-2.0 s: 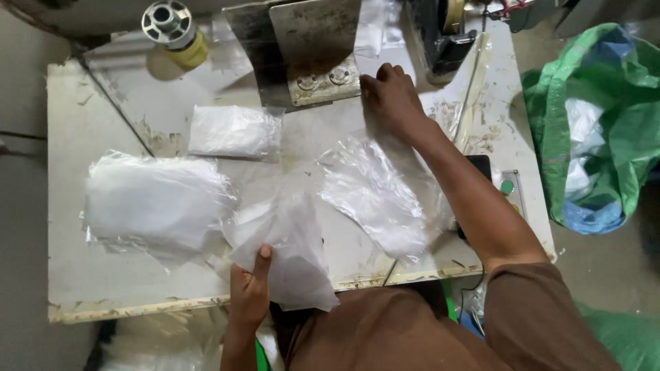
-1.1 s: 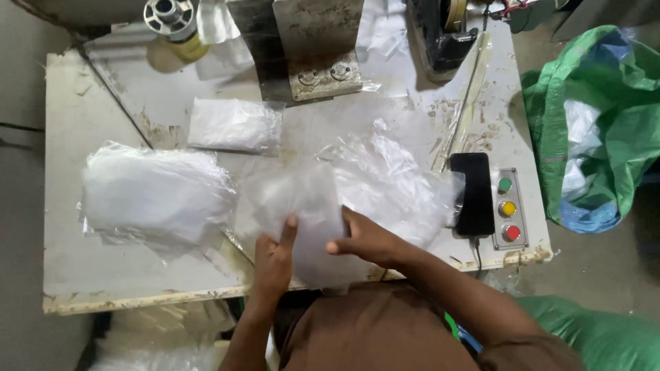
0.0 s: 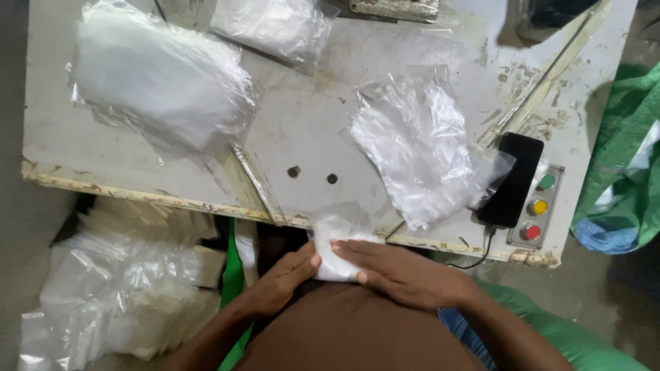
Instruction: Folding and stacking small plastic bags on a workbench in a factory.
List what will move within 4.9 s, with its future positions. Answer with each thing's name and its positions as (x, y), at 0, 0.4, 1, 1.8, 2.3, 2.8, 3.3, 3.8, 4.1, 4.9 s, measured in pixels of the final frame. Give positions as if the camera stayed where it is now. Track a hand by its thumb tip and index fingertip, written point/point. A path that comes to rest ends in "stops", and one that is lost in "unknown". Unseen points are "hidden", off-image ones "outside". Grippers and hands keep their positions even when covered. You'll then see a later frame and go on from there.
bundle of clear plastic bags: (340, 249) (330, 225) (343, 166) (327, 211) (368, 168) (331, 127) (337, 177) (330, 186) (332, 179) (351, 223)
left hand: (319, 257)/(342, 250) (316, 217)/(312, 213) (328, 164)/(316, 128) (323, 187)/(332, 187) (328, 186)/(331, 147) (374, 208)/(401, 195) (336, 190)/(321, 146) (333, 187)/(321, 147) (321, 185)/(302, 149) (344, 203)/(341, 189)
right hand: (357, 276)/(330, 246) (354, 235)/(335, 220) (335, 184)/(347, 154) (336, 210)/(326, 180) (389, 178)/(374, 167) (360, 185)/(359, 175) (351, 162)/(357, 188) (326, 206)/(329, 158) (343, 184)/(344, 150) (358, 200)/(349, 189)

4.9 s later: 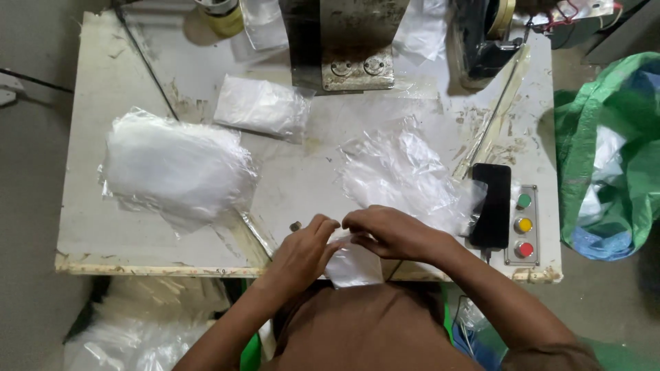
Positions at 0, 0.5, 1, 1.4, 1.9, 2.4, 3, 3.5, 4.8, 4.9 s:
bundle of clear plastic bags: (353, 262) (334, 226) (316, 206) (303, 199) (344, 213) (315, 193) stops
bundle of clear plastic bags: (404, 180) (404, 180) (404, 180) (404, 180) (404, 180) (397, 185) (421, 207) (399, 307) (344, 221) (337, 221)
left hand: (343, 244)/(338, 231) (308, 217)/(321, 198) (302, 233)/(307, 216) (299, 224)/(303, 211) (356, 238)/(363, 230) (371, 243)/(365, 222) (361, 214)/(361, 203) (361, 276)/(367, 268) (330, 234)/(316, 208) (311, 225)/(298, 204)
right hand: (354, 239)/(344, 230) (376, 176)/(366, 145) (497, 29)/(494, 40) (474, 96)/(468, 102) (366, 242)/(374, 234) (408, 175)/(444, 158) (421, 213)/(426, 189) (391, 295)/(387, 274) (366, 235)/(365, 223) (358, 240)/(358, 224)

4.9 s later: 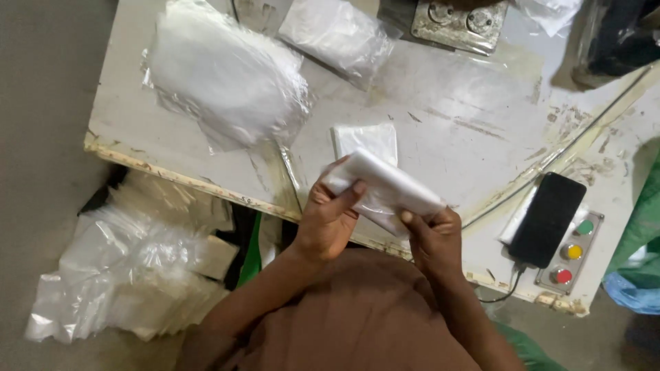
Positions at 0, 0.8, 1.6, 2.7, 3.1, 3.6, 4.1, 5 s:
bundle of clear plastic bags: (366, 143) (484, 106) (480, 128) stops
bundle of clear plastic bags: (384, 190) (450, 120) (420, 182) (402, 183) (388, 193) (396, 202) (404, 237) (440, 178)
left hand: (362, 187)/(354, 161) (247, 125)/(255, 122) (376, 185)/(388, 158) (403, 204)/(399, 157) (395, 192)/(401, 154) (397, 198)/(397, 163) (399, 221)/(415, 195) (425, 197)/(436, 185)
right hand: (401, 216)/(406, 199) (436, 132)/(445, 114) (446, 196)/(418, 168) (463, 172)/(467, 152) (377, 210)/(396, 168) (415, 196)/(419, 172) (421, 223)/(423, 215) outside/(658, 25)

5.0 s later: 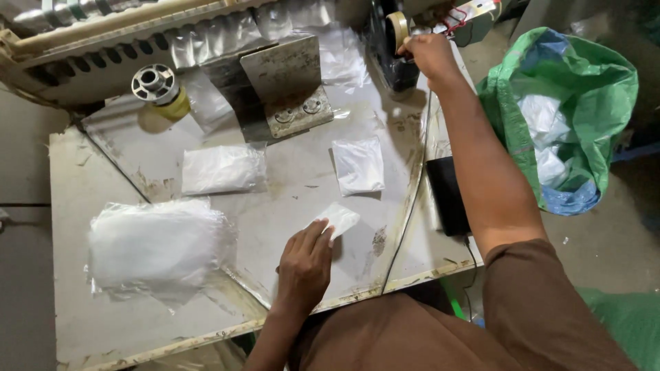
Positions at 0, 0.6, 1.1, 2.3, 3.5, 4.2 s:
bundle of clear plastic bags: (358, 166) (358, 166) (358, 166) (362, 223) hidden hidden
bundle of clear plastic bags: (334, 222) (358, 212) (386, 229) (371, 258) hidden hidden
bundle of clear plastic bags: hidden hidden hidden hidden (337, 61) (360, 108)
left hand: (328, 243)/(331, 229) (369, 239)/(371, 227) (371, 223)/(386, 226) (363, 222)/(356, 203) (314, 215)/(312, 204) (311, 213)/(313, 208)
right hand: (404, 42)/(399, 52) (377, 212)/(384, 203) (385, 235)/(411, 211) (370, 244)/(369, 225) (342, 79)/(358, 81) (320, 44)/(324, 43)

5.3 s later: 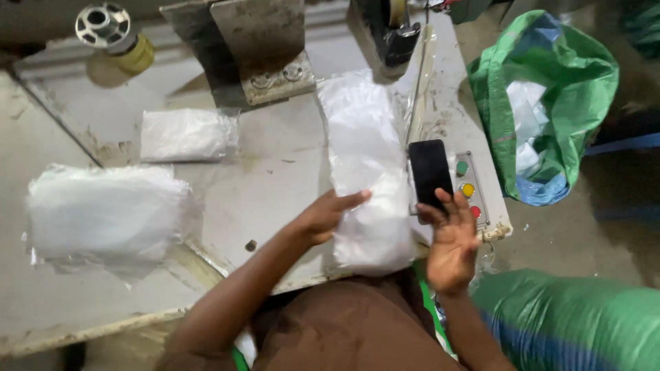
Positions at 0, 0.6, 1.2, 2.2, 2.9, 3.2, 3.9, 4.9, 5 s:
bundle of clear plastic bags: (371, 225) (240, 241) (212, 226) (293, 192) (324, 268) (305, 291) (294, 217) (248, 273) (261, 235)
bundle of clear plastic bags: (358, 124) (331, 194) (337, 187) (348, 136) stops
left hand: (368, 193)/(371, 193) (244, 242)/(249, 238) (210, 223)/(211, 220) (257, 177)/(277, 182) (291, 299)/(306, 306) (283, 291)/(309, 304) (274, 219)/(264, 201) (265, 255)/(263, 236) (226, 254)/(231, 242)
right hand: (479, 248)/(457, 193) (301, 209)/(310, 199) (333, 172)/(338, 176) (281, 184)/(302, 186) (347, 267)/(353, 286) (324, 297)/(299, 288) (309, 227)/(310, 215) (260, 263)/(239, 247) (275, 232)/(267, 215)

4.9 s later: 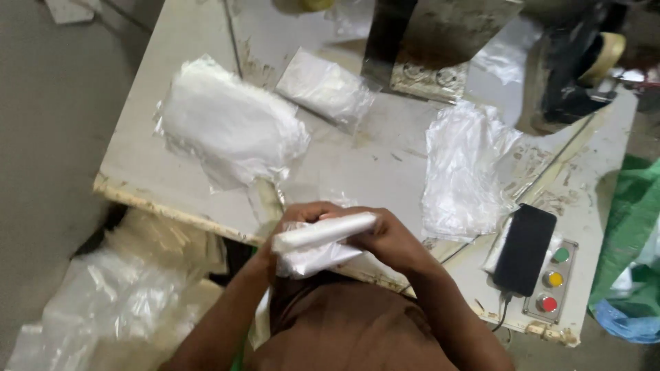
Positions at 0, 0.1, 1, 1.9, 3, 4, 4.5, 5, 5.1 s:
bundle of clear plastic bags: (322, 242) (347, 214) (360, 195) (362, 218) (377, 268) (386, 206) (411, 206) (444, 241) (424, 249)
left hand: (341, 234)/(346, 216) (305, 213)/(314, 205) (416, 260)/(442, 248) (366, 237)/(367, 199) (371, 250)/(367, 241) (372, 223)/(386, 214) (402, 229)/(413, 222) (424, 244)/(429, 243) (422, 230)/(419, 188)
right hand: (339, 240)/(330, 216) (364, 220)/(364, 201) (383, 225)/(377, 225) (347, 257)/(359, 212) (384, 245)/(379, 237) (596, 73)/(575, 89) (506, 166)/(499, 151) (427, 242)/(471, 228) (463, 201)/(498, 189)

